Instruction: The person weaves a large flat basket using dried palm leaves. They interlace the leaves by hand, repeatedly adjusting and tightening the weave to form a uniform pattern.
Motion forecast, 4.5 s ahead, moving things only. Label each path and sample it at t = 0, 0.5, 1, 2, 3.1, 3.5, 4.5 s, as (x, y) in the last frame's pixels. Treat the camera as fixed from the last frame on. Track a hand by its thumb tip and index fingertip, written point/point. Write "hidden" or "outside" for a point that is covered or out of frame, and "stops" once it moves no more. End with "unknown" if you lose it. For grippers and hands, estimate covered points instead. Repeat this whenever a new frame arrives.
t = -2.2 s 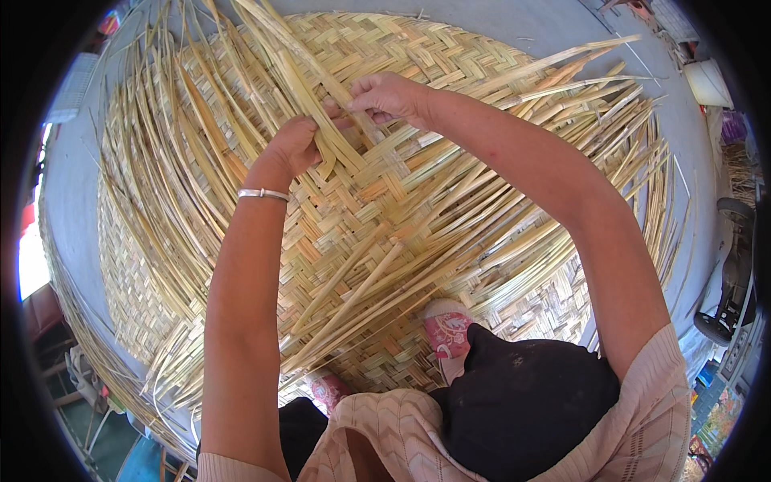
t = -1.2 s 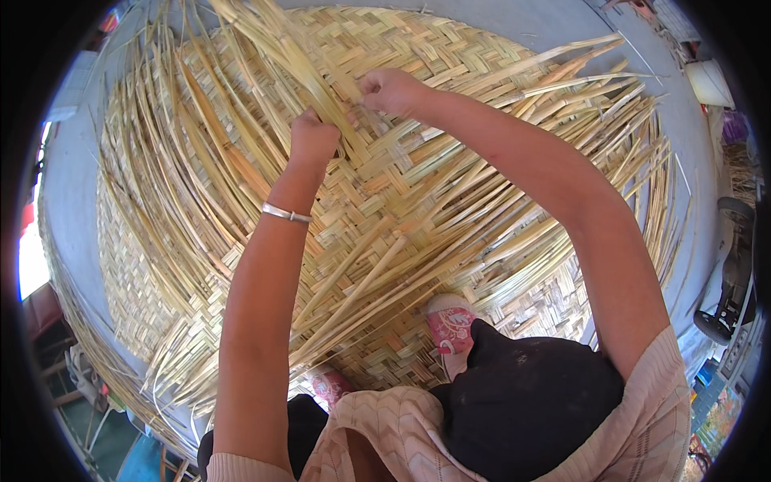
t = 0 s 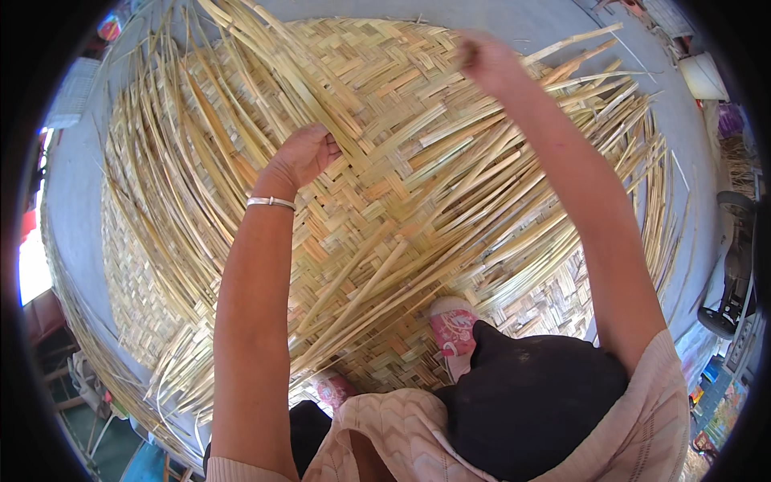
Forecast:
long dried palm leaf strip: (341, 275) (341, 275) hidden hidden (334, 282) (334, 282) (323, 259)
pale dried palm leaf strip: (500, 70) (537, 77) (512, 73) (505, 83) (505, 83) (505, 83) hidden
bunch of palm leaf ends: (287, 75) (316, 116) stops
left hand: (336, 119)/(350, 121) (339, 149)/(322, 136) (361, 184)/(341, 162) (364, 206)/(352, 180) (284, 324)/(280, 317) (276, 339)/(275, 342) (270, 330)/(269, 328)
right hand: (462, 36)/(467, 39) (652, 79)/(647, 81) (397, 119)/(400, 110) (391, 163)/(381, 142) (395, 203)/(405, 190) (410, 213)/(414, 210) (454, 88)/(441, 92)

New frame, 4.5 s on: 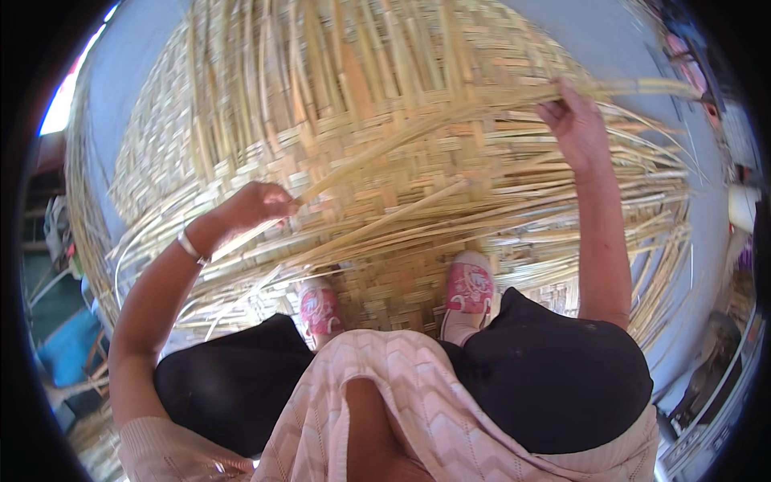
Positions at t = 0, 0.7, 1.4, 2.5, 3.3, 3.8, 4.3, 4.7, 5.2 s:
long dried palm leaf strip: (464, 111) (413, 136) (452, 95) (497, 94) (436, 102) (445, 101) (556, 92) (553, 94) (539, 88)
left hand: (292, 210)/(288, 211) (144, 244)/(142, 238) unknown
right hand: (566, 82)/(553, 81) (581, 100)/(574, 102) (570, 105)/(565, 107) (572, 88)/(567, 94) (448, 104)/(457, 106) (445, 99)/(457, 103) (489, 67)/(485, 66) (483, 63)/(477, 64) (471, 54)/(469, 57)

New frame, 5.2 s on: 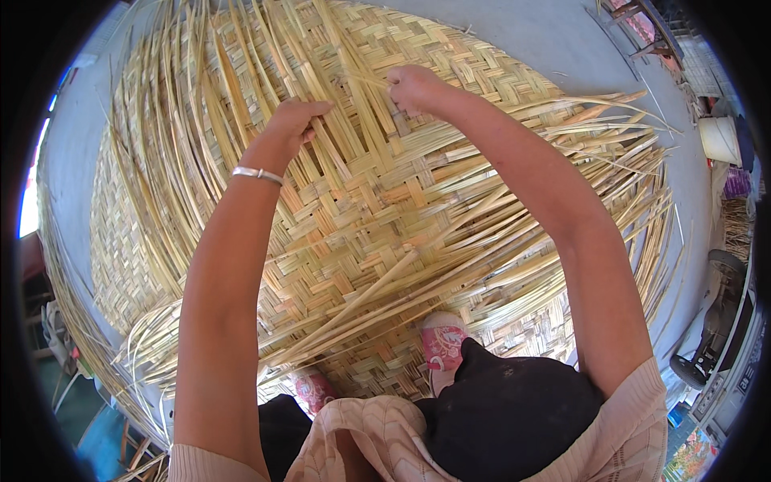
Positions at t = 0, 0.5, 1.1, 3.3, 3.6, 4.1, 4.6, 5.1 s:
long dried palm leaf strip: (476, 108) (486, 126) (489, 155) (480, 115) (490, 110) (482, 112) stops
tapered dried palm leaf strip: hidden hidden hidden (233, 61) (241, 60) (259, 56) (256, 31) (216, 27)
bunch of palm leaf ends: (319, 72) (288, 72) (345, 45) (344, 89) stops
left hand: (329, 104)/(320, 113) (263, 80)/(300, 80) (351, 64)/(361, 76) (328, 169)/(323, 176) (323, 169)/(320, 165) (330, 165)/(327, 158) (341, 164)/(330, 165) (346, 166)/(335, 165)
right hand: (390, 92)/(389, 94) (393, 85)/(393, 85) (394, 88)/(390, 94) (409, 129)/(406, 128) (418, 127)/(414, 125) (419, 127)/(413, 126) (351, 113)/(350, 99) (247, 98)/(262, 104)

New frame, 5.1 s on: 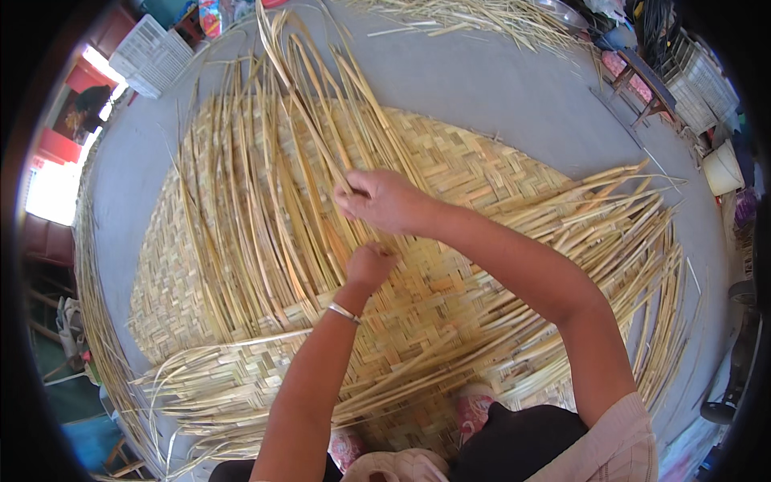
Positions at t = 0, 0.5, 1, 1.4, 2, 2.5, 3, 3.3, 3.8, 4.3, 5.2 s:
tapered dried palm leaf strip: (311, 127) (352, 177) (347, 170) (347, 170) (303, 225) (299, 235) (293, 235) (290, 234) (326, 268) (336, 236) (361, 166)
left hand: (398, 258)/(389, 256) (398, 251)/(388, 256) (395, 251)/(382, 250) (390, 253)/(389, 237) (384, 261)/(385, 260) (383, 261)/(383, 258) (387, 252)/(383, 253) (384, 260)/(383, 256) (368, 191)/(361, 193) (380, 260)/(376, 256) (376, 183)/(367, 185)
right hand: (338, 195)/(347, 201) (386, 233)/(390, 231) (381, 220)/(387, 221) (415, 259)/(420, 257) (417, 290)/(420, 278) (414, 289)/(421, 277) (416, 289)/(421, 278) (415, 287)/(419, 275) (410, 288)/(421, 274) (413, 287)/(418, 275) (414, 290)/(423, 282)

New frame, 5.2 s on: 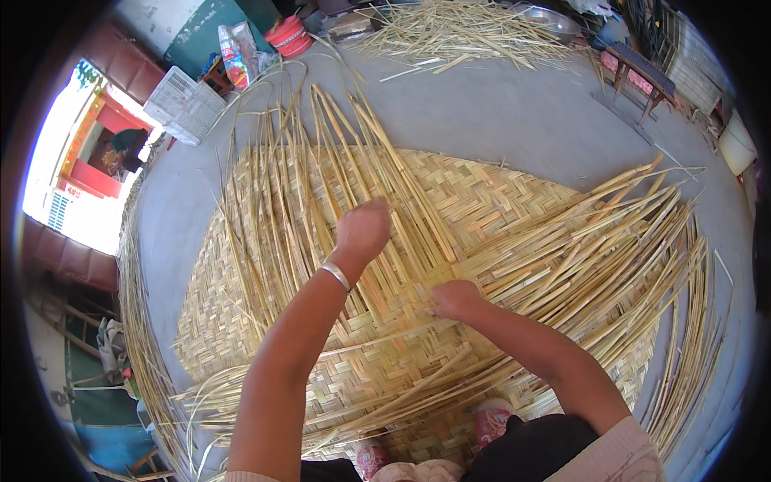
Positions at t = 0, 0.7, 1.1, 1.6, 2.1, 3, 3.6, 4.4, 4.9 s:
tapered dried palm leaf strip: (379, 205) (438, 294) (423, 310) (468, 288) (469, 303) (470, 300) (473, 305) (481, 316) (435, 276)
left hand: (390, 219)/(383, 221) (475, 407)/(468, 384) (482, 419)/(476, 395) (457, 318)/(462, 321) (461, 321)/(472, 319) (469, 333)/(464, 340) (468, 349)/(469, 354) (471, 391)/(471, 396) (447, 352)/(450, 356)
right hand: (436, 313)/(445, 306) (445, 281)/(438, 284) (433, 335)/(442, 341) (466, 298)/(460, 300) (469, 299)/(461, 300) (465, 311)/(470, 309) (464, 324)/(466, 324) (476, 266)/(483, 267) (424, 266)/(436, 265)

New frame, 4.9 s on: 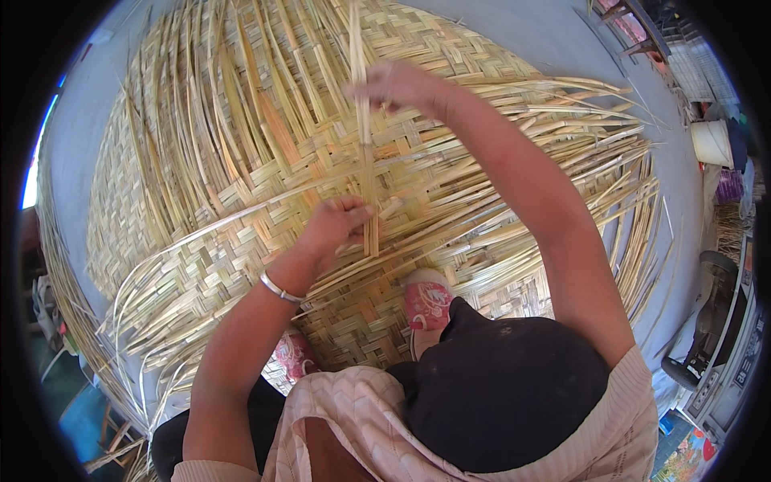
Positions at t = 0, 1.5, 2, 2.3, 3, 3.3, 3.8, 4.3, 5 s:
tapered dried palm leaf strip: (363, 114) (352, 81) (326, 79) stops
left hand: (372, 209)/(375, 215) (339, 160)/(340, 144) (336, 138)/(331, 133) (329, 104)/(326, 108) (312, 99)/(306, 107) (317, 98)/(310, 100) (308, 105)/(299, 104) (319, 111)/(317, 112) (322, 116)/(318, 114)
right hand: (351, 97)/(365, 101) (338, 117)/(350, 118) (336, 130)/(346, 125) (334, 130)/(344, 123) (338, 123)/(346, 116) (347, 137)/(351, 128) stops

